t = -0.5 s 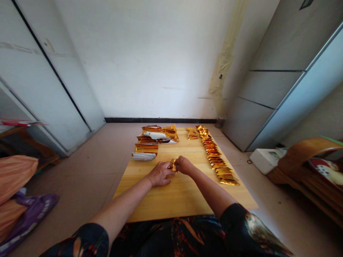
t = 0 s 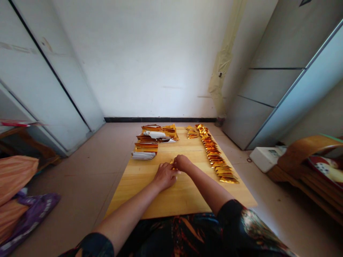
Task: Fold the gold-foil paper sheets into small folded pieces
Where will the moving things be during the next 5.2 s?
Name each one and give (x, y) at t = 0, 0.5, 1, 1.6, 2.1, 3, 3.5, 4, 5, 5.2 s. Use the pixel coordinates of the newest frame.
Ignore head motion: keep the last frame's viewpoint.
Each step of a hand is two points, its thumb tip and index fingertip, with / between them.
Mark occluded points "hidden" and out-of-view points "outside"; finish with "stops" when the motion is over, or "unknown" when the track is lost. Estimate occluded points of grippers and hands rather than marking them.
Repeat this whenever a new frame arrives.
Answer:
left hand: (174, 177)/(180, 173) (173, 179)/(180, 173) (174, 180)/(178, 174) (171, 173)/(178, 169) (172, 169)/(175, 170) (171, 168)/(176, 166) (173, 169)/(176, 168) (172, 168)/(177, 168) (172, 162)/(176, 159) (172, 162)/(175, 158)
right hand: (175, 167)/(176, 165) (176, 169)/(176, 168) (179, 175)/(176, 172) (180, 173)/(180, 171) (182, 170)/(182, 168) (180, 168)/(182, 169) (180, 167)/(181, 168) (180, 168)/(180, 169) (183, 161)/(184, 163) (183, 161)/(184, 162)

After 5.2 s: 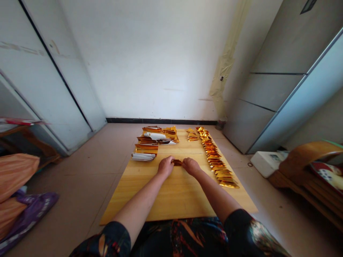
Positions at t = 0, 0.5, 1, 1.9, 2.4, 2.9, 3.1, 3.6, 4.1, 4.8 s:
left hand: (171, 163)/(175, 160) (170, 162)/(175, 159) (171, 161)/(176, 159) (173, 165)/(176, 164) (176, 165)/(175, 166) (174, 165)/(174, 167) (174, 165)/(174, 168) (173, 165)/(175, 167) (170, 171)/(175, 169) (171, 172)/(175, 168)

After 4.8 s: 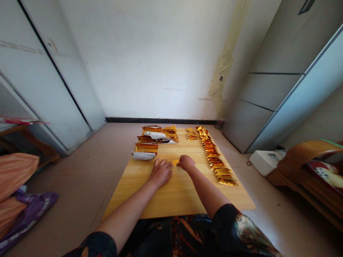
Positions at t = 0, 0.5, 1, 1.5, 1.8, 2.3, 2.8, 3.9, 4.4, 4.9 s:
left hand: (171, 171)/(175, 167) (171, 170)/(174, 166) (172, 166)/(173, 168) (171, 163)/(171, 165) (172, 163)/(170, 166) (170, 161)/(169, 166) (169, 162)/(169, 165) (169, 161)/(170, 162) stops

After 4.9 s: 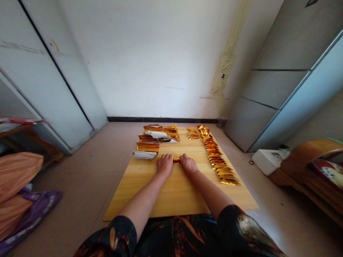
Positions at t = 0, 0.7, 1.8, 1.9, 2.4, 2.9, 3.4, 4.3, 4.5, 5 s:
folded gold-foil paper piece: (176, 161) (176, 160) (176, 159) (176, 159) (176, 159) (176, 160) (177, 161) (181, 157) (180, 156) (185, 154)
left hand: (171, 159)/(172, 160) (174, 160)/(172, 160) (171, 159)/(171, 158) (170, 159)/(171, 159) (171, 160)/(172, 159) (171, 163)/(172, 161) (172, 163)/(172, 161) (176, 160)/(176, 158) (176, 159)/(176, 159) (179, 155)/(179, 156)
right hand: (183, 160)/(182, 161) (179, 160)/(180, 160) (182, 159)/(181, 159) (182, 159)/(181, 159) (181, 159)/(181, 160) (180, 161)/(181, 160) (182, 163)/(182, 161) (188, 157)/(187, 159) (186, 157)/(186, 158) (190, 155)/(189, 156)

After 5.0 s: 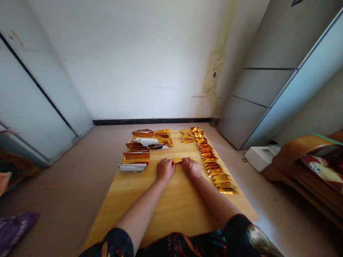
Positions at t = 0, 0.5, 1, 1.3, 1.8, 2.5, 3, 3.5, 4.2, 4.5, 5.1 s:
folded gold-foil paper piece: (178, 161) (184, 154) (189, 145) stops
left hand: (173, 164)/(173, 164) (176, 163)/(173, 156) (175, 164)/(174, 160) (175, 164)/(174, 161) (175, 164)/(174, 162) (175, 164)/(175, 162) (148, 164)/(145, 164) (141, 167)/(142, 168) (141, 166)/(142, 167) (141, 166)/(142, 167) (139, 161)/(141, 162)
right hand: (185, 163)/(183, 163) (187, 154)/(187, 156) (192, 145)/(192, 147) (191, 144)/(191, 146) (190, 143)/(190, 144) (188, 147)/(188, 146) (175, 160)/(175, 163) stops

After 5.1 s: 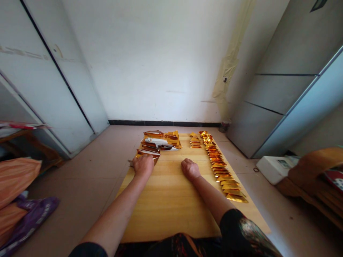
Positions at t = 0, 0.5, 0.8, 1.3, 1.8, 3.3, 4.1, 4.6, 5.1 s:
white-backed gold-foil sheet: hidden (140, 155) (142, 157) (171, 160) (169, 180) (183, 179) (181, 174) stops
left hand: (150, 159)/(150, 161) (146, 159)/(149, 162) (144, 158)/(146, 161) (162, 167)/(166, 168) (162, 170)/(168, 169) (178, 191)/(186, 188) (177, 178)/(180, 173) (175, 180)/(178, 171) (174, 182)/(177, 176)
right hand: (182, 164)/(182, 167) (182, 165)/(182, 167) (182, 165)/(182, 167) (183, 165)/(178, 154) (179, 179)/(174, 172) (192, 195)/(188, 186) (187, 172)/(184, 173) (186, 172)/(184, 171) (188, 170)/(186, 167)

